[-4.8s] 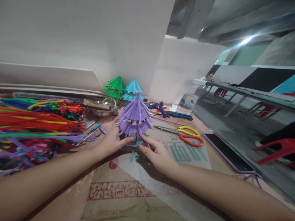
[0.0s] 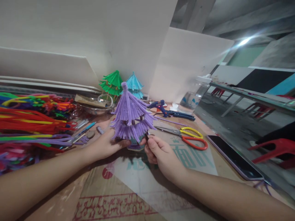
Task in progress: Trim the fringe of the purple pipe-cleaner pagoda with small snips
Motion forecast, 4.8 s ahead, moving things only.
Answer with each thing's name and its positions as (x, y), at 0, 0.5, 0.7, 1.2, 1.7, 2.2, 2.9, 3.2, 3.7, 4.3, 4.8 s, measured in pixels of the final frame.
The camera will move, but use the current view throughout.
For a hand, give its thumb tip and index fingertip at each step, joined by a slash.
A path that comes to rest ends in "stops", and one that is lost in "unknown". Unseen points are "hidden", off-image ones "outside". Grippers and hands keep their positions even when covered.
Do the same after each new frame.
right hand: (147, 137)/(141, 145) (148, 138)/(142, 145) (147, 137)/(142, 145) (147, 139)/(146, 150) (147, 139)/(142, 147) (145, 138)/(141, 147) (145, 140)/(142, 149) (145, 140)/(140, 146) (144, 140)/(145, 149) (146, 139)/(141, 145) (146, 139)/(142, 146)

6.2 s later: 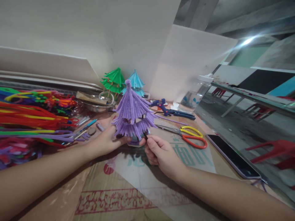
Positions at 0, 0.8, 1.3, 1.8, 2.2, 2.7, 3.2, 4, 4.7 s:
left hand: (132, 136)/(130, 127) (130, 136)/(129, 129) (132, 137)/(132, 127) (132, 137)/(132, 123) (133, 138)/(133, 123) (133, 137)/(133, 120) (132, 137)/(132, 123) (133, 137)/(132, 124) (133, 137)/(132, 127)

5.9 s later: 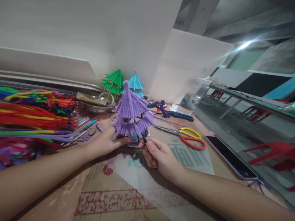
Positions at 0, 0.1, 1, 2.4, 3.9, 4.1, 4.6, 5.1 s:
purple pipe-cleaner pagoda: (132, 115) (132, 115) (133, 116) (133, 116) (133, 117) (133, 117) (131, 119) (135, 125)
small black snips: (145, 139) (144, 140) (145, 141) (144, 141) (144, 141) (144, 141) (143, 141) (152, 141)
left hand: (133, 138)/(131, 128) (133, 138)/(130, 129) (134, 138)/(129, 134) (133, 138)/(129, 133) (133, 138)/(130, 132) (132, 138)/(129, 134) (130, 137)/(127, 130) (130, 139)/(132, 140)
right hand: (145, 141)/(141, 148) (145, 141)/(141, 149) (145, 141)/(141, 149) (144, 142)/(140, 149) (145, 140)/(140, 148) (145, 140)/(140, 148) (143, 139)/(138, 149) (144, 141)/(147, 151)

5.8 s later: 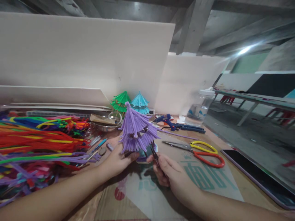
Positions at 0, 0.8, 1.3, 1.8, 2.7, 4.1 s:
purple pipe-cleaner pagoda: (137, 133) (139, 133) (139, 133) (141, 134) stops
small black snips: (155, 154) (159, 157) (158, 151) stops
left hand: (141, 152)/(139, 145) (139, 151)/(137, 144) (139, 152)/(137, 144) (141, 153)/(141, 146) (140, 153)/(140, 144) (141, 150)/(140, 138)
right hand: (158, 154)/(154, 166) (159, 152)/(153, 162) (160, 150)/(154, 159) (162, 149)/(155, 158) (162, 149)/(155, 159) (161, 151)/(158, 162)

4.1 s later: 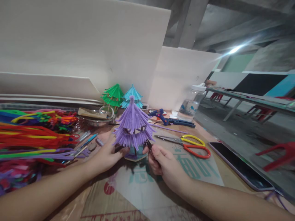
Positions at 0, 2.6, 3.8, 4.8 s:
purple pipe-cleaner pagoda: (134, 129) hidden (137, 136) (125, 123)
small black snips: (150, 147) (151, 149) (158, 146) (150, 153)
right hand: (151, 145)/(148, 156) (151, 150)/(147, 159) (145, 152)/(156, 161) (151, 150)/(143, 157)

